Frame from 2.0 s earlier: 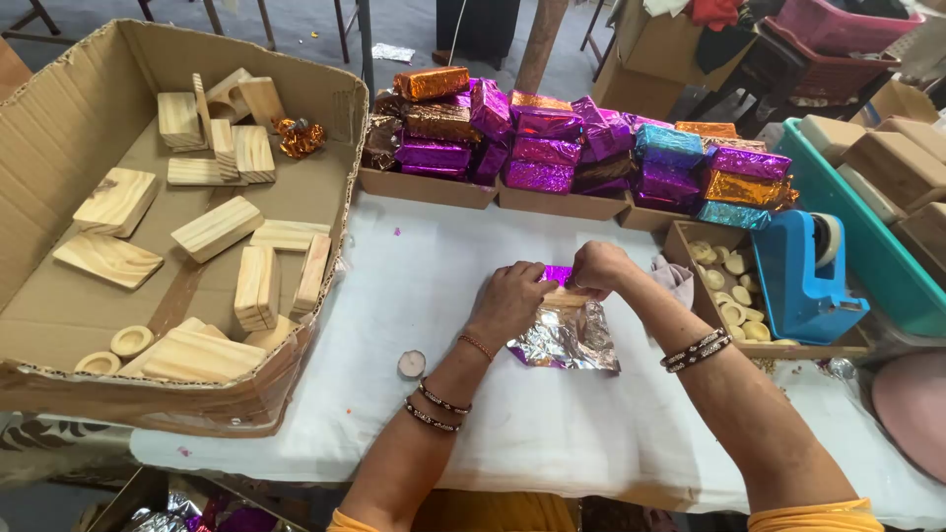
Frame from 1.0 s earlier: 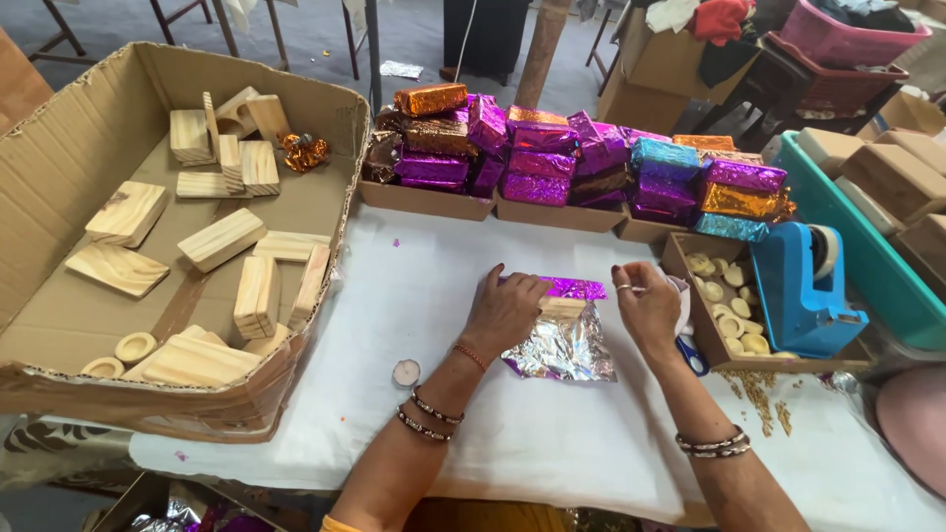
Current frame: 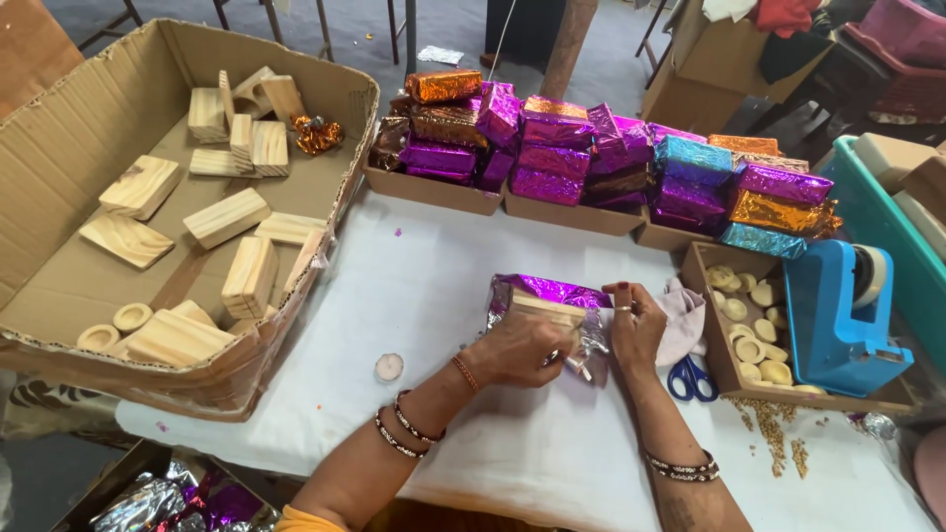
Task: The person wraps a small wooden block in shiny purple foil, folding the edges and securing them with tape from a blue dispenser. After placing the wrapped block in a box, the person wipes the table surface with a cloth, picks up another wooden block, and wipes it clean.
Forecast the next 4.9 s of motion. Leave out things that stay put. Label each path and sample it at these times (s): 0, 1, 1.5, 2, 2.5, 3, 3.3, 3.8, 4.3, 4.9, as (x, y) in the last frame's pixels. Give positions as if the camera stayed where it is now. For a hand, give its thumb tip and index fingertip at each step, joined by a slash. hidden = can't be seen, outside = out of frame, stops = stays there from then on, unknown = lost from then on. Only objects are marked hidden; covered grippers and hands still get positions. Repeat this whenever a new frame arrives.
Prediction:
small wooden block: (547, 309) hidden hidden hidden hidden hidden hidden (519, 314) hidden hidden
left hand: (556, 358)/(556, 359) (531, 316)/(526, 269) (515, 298)/(503, 296) (524, 284)/(513, 252) (510, 289)/(506, 291) (516, 274)/(507, 255) (532, 327)/(524, 294) (495, 262)/(502, 266) (522, 305)/(523, 294) (510, 294)/(502, 273)
right hand: (619, 281)/(608, 289) (568, 323)/(570, 309) (565, 319)/(567, 306) (582, 295)/(579, 295) stops

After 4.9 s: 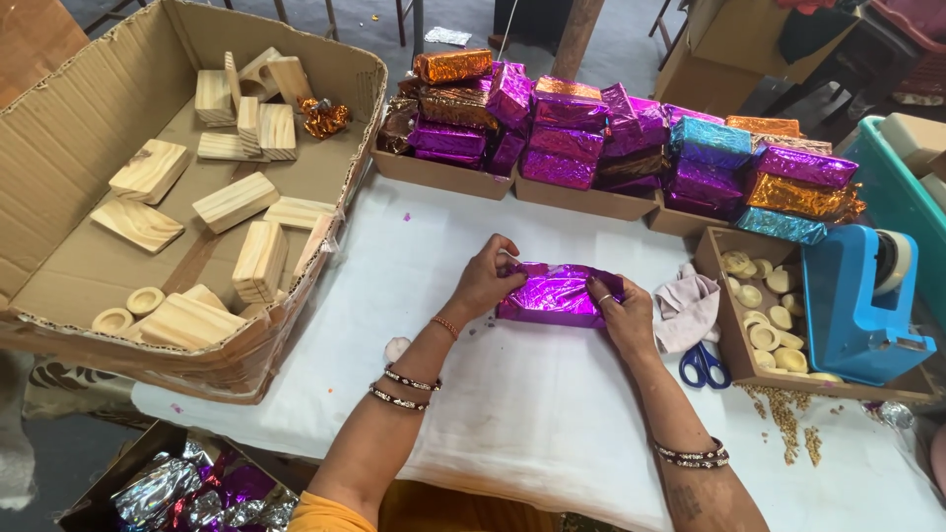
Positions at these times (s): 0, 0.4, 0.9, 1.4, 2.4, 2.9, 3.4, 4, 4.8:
shiny purple foil wrapper: (557, 294) (556, 295) (555, 296) (569, 301) (572, 305) (573, 305) (573, 306) (574, 306) (562, 297)
left hand: (522, 278)/(514, 257) (518, 277)/(514, 257) (502, 265)/(503, 255) (560, 304)/(553, 287) (557, 304)/(551, 287) (556, 305)/(549, 287) (556, 305)/(550, 288) (560, 306)/(552, 287) (542, 317)/(558, 256)
right hand: (591, 282)/(586, 284) (590, 285)/(593, 279) (592, 286)/(591, 281) (594, 287)/(592, 281) (634, 274)/(639, 271) (613, 298)/(614, 280) (611, 311)/(613, 285) (637, 274)/(643, 267) (565, 325)/(577, 274)

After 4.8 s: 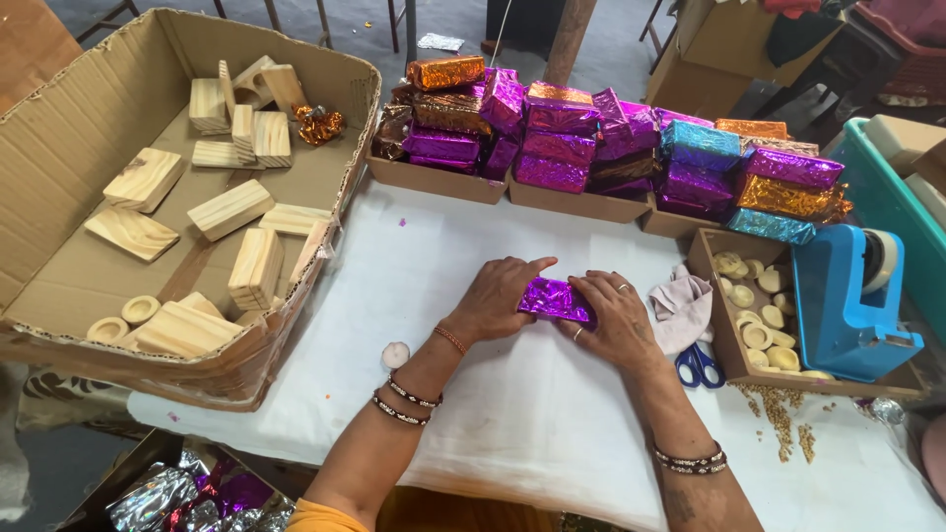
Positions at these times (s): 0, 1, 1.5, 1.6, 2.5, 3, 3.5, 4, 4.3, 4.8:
left hand: (538, 320)/(552, 260) (544, 301)/(543, 266) (542, 314)/(544, 278) (543, 308)/(541, 287) (538, 295)/(539, 284) (539, 296)/(541, 280) (536, 289)/(535, 272) (551, 299)/(532, 261) (556, 303)/(524, 257) (552, 295)/(518, 250)
right hand: (561, 327)/(572, 277) (559, 314)/(583, 264) (567, 305)/(574, 291) (567, 304)/(573, 294) (594, 287)/(595, 273) (568, 298)/(574, 279) (549, 307)/(562, 316) (569, 296)/(564, 290) (536, 323)/(561, 287) (558, 320)/(567, 283)

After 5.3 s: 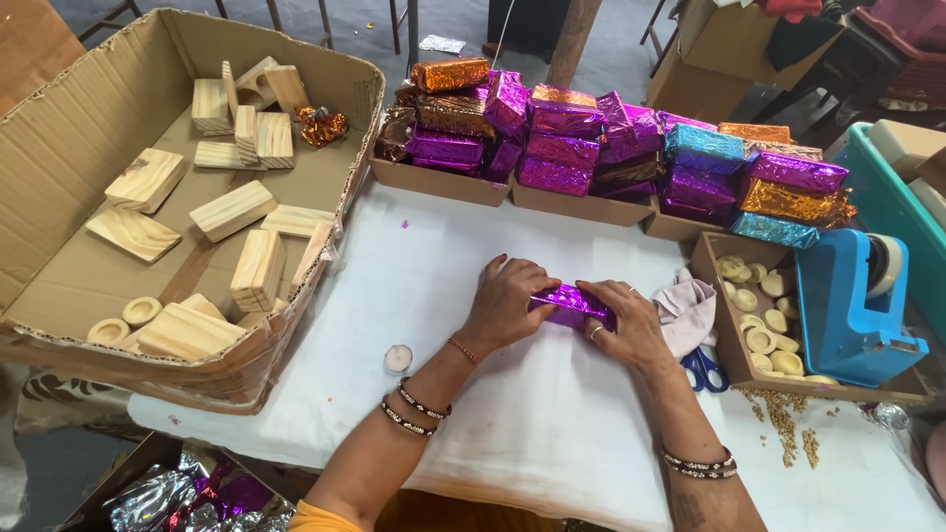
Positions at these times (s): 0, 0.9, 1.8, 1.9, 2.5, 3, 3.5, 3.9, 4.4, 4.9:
right hand: (592, 332)/(580, 283) (614, 295)/(613, 274) (584, 313)/(581, 295) (585, 313)/(582, 295) (583, 317)/(578, 291) (597, 297)/(600, 276) (803, 307)/(805, 297) (892, 316)/(902, 322) (890, 312)/(884, 313) (891, 323)/(899, 317)

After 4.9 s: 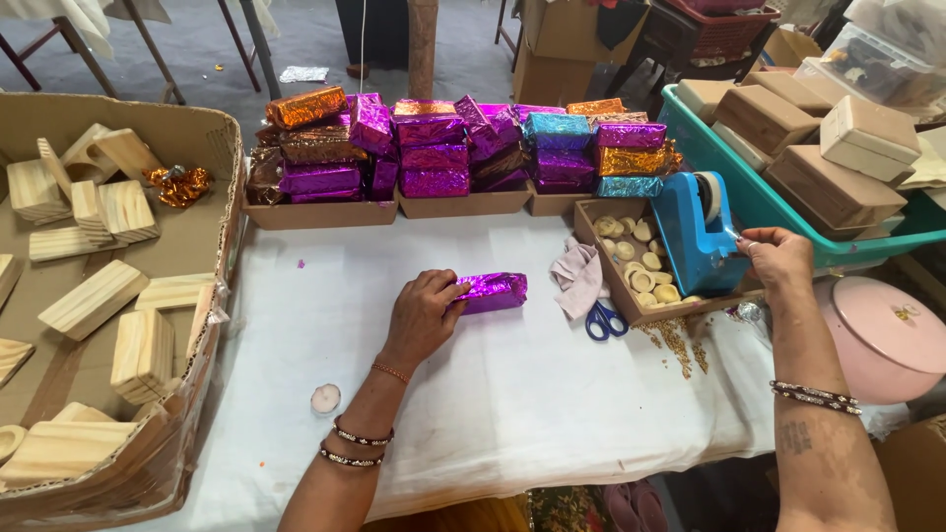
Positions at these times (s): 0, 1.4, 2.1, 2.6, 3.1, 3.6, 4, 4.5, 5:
piece of clear tape: (735, 235) (740, 261) (738, 259) (738, 260) (731, 274) (517, 270) (505, 262) (504, 278) hidden
left hand: (463, 305)/(467, 287) (462, 303)/(465, 286) (462, 303)/(465, 286) (461, 302)/(465, 285) (469, 302)/(470, 288) (473, 304)/(471, 291) (472, 307)/(472, 296) (472, 305)/(467, 308) (474, 306)/(468, 308)
right hand: (738, 241)/(742, 235) (742, 263)/(746, 264) (738, 260)/(736, 266) (736, 259)/(736, 264) (728, 271)/(728, 275) (524, 270)/(523, 270) (505, 251)/(507, 258) (512, 270)/(511, 277) (496, 290)/(512, 296)

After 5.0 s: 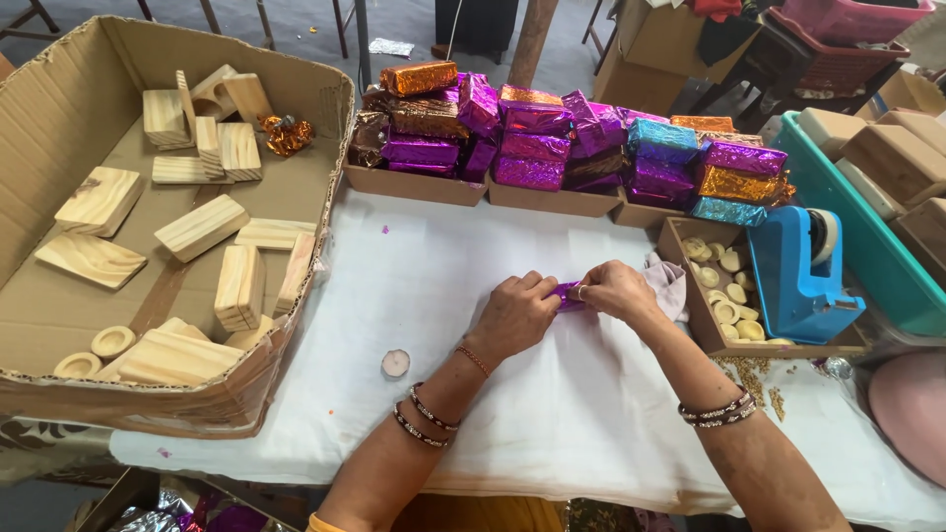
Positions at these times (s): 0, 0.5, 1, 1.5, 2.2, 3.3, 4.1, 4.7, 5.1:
shiny purple foil wrapper: (563, 297) (566, 295) (563, 295) (568, 294) (561, 264) (563, 286) (562, 292) stops
left hand: (551, 305)/(546, 307) (552, 307)/(547, 304) (547, 310)/(548, 299) (556, 315)/(562, 266) (546, 278)/(526, 242) (558, 289)/(550, 267) (560, 297)/(559, 285) (562, 296)/(556, 280) (562, 298)/(568, 278)
right hand: (571, 293)/(584, 302) (576, 296)/(595, 318) (599, 318)/(590, 315) (606, 285)/(603, 281) (582, 279)/(581, 267) (570, 297)/(588, 271) (571, 308)/(576, 281) (577, 294)/(578, 285) (577, 295)/(580, 276)

